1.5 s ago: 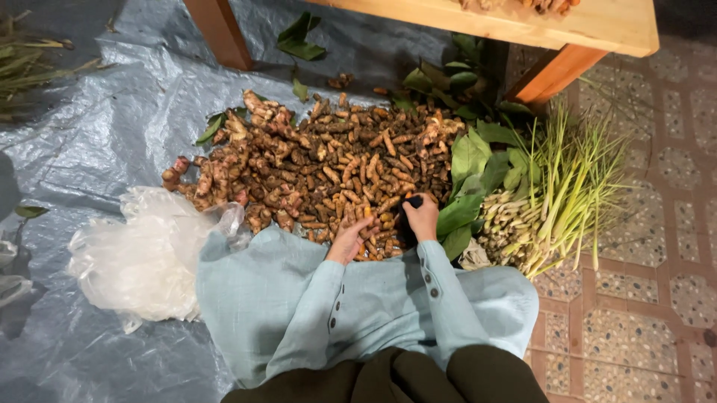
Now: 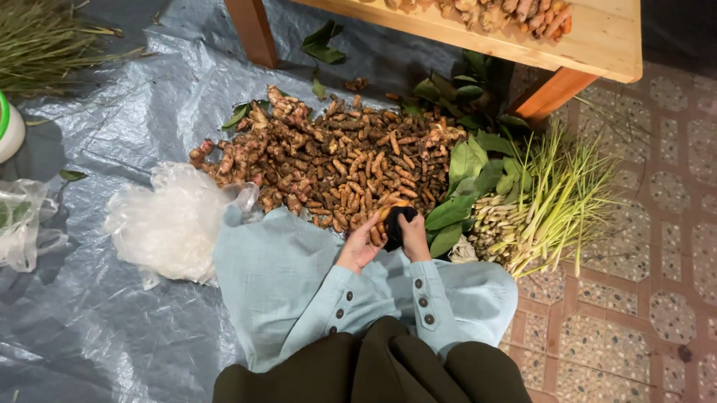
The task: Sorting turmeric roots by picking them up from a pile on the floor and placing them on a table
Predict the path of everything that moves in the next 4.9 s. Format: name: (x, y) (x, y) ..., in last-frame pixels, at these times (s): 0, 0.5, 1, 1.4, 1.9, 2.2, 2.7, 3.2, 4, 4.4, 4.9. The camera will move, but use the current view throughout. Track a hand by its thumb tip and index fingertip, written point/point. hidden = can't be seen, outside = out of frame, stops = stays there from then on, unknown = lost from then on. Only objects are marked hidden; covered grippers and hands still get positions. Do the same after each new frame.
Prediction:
black cloth: (398, 221) (401, 210) (404, 212) (393, 212) (425, 216) (378, 213) (387, 215) (414, 212) (411, 208) (414, 200) (414, 201)
handful of orange turmeric roots: (380, 222) (377, 209) (381, 201) (376, 193) (352, 192) (344, 194) (349, 196) (359, 201) (381, 209) (382, 197) (383, 193)
left hand: (381, 214)/(383, 215) (403, 209)/(376, 199) (388, 201)/(383, 196) (396, 193)/(386, 188) (367, 190)/(356, 186) (360, 194)/(347, 190) (362, 199)/(350, 193) (378, 204)/(365, 198) (395, 197)/(388, 203) (403, 200)/(390, 192) (402, 196)/(390, 190)
right hand: (397, 212)/(397, 213) (405, 202)/(399, 209) (403, 206)/(405, 194) (392, 208)/(390, 203) (427, 205)/(427, 203) (378, 219)/(373, 200) (388, 216)/(384, 204) (415, 199)/(417, 188) (418, 191)/(406, 189) (418, 193)/(411, 195) (418, 196)/(415, 197)

